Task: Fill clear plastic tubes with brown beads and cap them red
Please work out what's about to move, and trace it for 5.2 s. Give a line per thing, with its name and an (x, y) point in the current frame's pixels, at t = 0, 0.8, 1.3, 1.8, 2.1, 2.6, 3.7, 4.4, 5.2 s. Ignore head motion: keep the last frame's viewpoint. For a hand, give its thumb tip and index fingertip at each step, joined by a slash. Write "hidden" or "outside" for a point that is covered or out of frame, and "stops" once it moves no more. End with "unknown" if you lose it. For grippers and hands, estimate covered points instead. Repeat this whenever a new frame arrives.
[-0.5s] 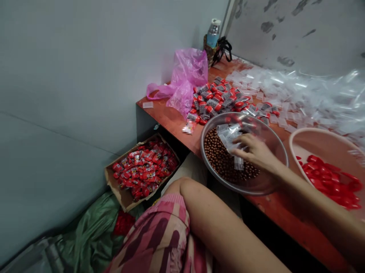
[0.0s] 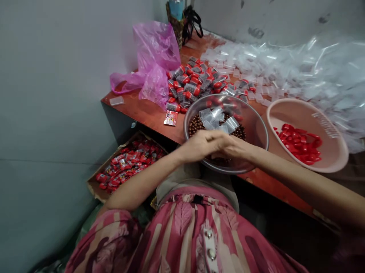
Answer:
clear plastic tube: hidden hidden (219, 130) (232, 131) (230, 134) (226, 127) (225, 135) (224, 128) (222, 129)
red plastic cap: hidden hidden hidden hidden hidden hidden (234, 135) (240, 127) (230, 124)
left hand: (230, 133)/(228, 140) (205, 112)/(210, 121) (214, 128)/(218, 116) (231, 137)/(233, 130) (232, 136)/(228, 131) (232, 128)/(226, 125) (228, 137)/(235, 134) (231, 129)/(233, 124) (224, 126)/(229, 119)

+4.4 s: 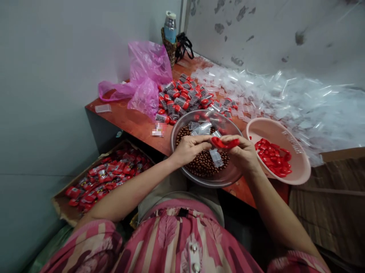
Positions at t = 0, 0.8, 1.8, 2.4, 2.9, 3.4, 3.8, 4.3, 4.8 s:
clear plastic tube: (216, 158) hidden (218, 160) (215, 143) (208, 155) (202, 147) (209, 142) stops
red plastic cap: (222, 143) (214, 139) hidden hidden hidden hidden hidden hidden hidden
left hand: (214, 145)/(217, 140) (209, 141)/(214, 134) (206, 136)/(208, 128) (211, 147)/(212, 145) (208, 130)/(212, 118) (196, 132)/(201, 124) (210, 143)/(212, 138) (210, 146)/(214, 140) (208, 147)/(212, 140)
right hand: (228, 148)/(224, 142) (217, 136)/(209, 139) (210, 153)/(211, 141) (223, 144)/(220, 139) (208, 156)/(205, 157) (204, 151)/(205, 144) (213, 145)/(215, 135) (216, 155)/(213, 152) (223, 144)/(218, 141)

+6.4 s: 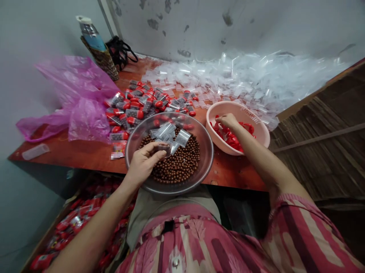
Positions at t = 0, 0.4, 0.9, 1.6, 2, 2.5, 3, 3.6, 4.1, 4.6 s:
clear plastic tube: (163, 148) (163, 149) (163, 149) (163, 155) (163, 158) (159, 153) (161, 153) (163, 155) hidden hidden
clear plastic tube: hidden hidden hidden hidden hidden hidden hidden hidden (156, 155) (163, 150)
red plastic cap: hidden hidden (221, 119) (167, 149) (167, 155) (161, 148) (171, 148) (166, 149) hidden hidden
left hand: (167, 151)/(167, 146) (167, 152)/(167, 146) (167, 152)/(168, 147) (166, 156)/(172, 149) (165, 159)/(172, 153) (163, 154)/(169, 150) (164, 155)/(169, 146) (164, 153)/(168, 142) (146, 143)/(146, 133) (149, 144)/(153, 138)

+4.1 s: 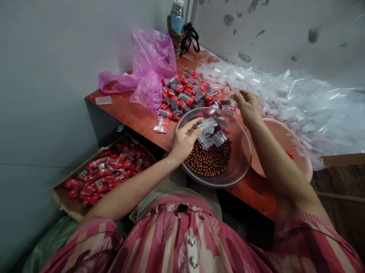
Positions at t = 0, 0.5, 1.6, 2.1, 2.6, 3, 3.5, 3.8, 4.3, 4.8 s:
clear plastic tube: (205, 142) (206, 140) (217, 141) (227, 148) (226, 150) (226, 148) (226, 144) (224, 144) (221, 139) (218, 142)
red plastic cap: hidden hidden hidden hidden hidden hidden hidden hidden (221, 127) (234, 136)
left hand: (203, 128)/(203, 119) (205, 130)/(208, 126) (214, 145)/(217, 136) (221, 152)/(219, 144) (220, 152)/(215, 144) (220, 151)/(215, 144) (219, 143)/(215, 139) (217, 143)/(215, 139) (217, 137)/(215, 134) (219, 142)/(218, 138)

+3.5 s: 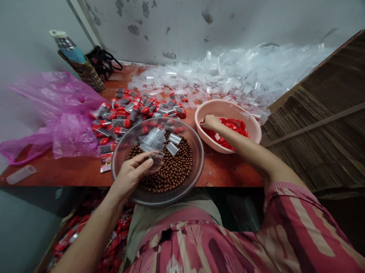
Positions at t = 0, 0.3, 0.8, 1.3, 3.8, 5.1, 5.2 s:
clear plastic tube: (155, 160) (151, 162) (124, 170) (117, 177) hidden hidden hidden
clear plastic tube: (172, 149) (172, 149) (172, 149) (172, 149) (172, 149) (163, 156) (165, 152)
red plastic cap: hidden hidden (154, 139) (161, 146) hidden hidden hidden
left hand: (154, 159)/(157, 153) (154, 160)/(156, 153) (141, 159)/(148, 152) (146, 162)/(153, 154) (137, 155)/(138, 143) (147, 158)/(148, 146) (155, 164)/(158, 150)

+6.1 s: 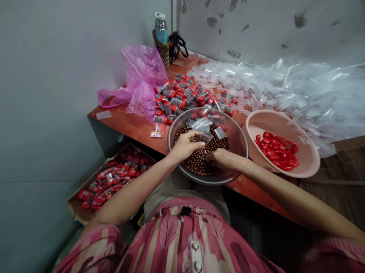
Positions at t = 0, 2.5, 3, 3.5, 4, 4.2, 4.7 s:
red plastic cap: hidden (264, 131) (208, 132) (216, 131) (213, 142) (211, 145) (212, 141)
right hand: (213, 161)/(209, 163) (270, 127)/(263, 127) (211, 134)/(207, 130) (215, 130)/(215, 128) (212, 136)/(210, 130) (213, 139)/(212, 130) (211, 146)/(212, 142)

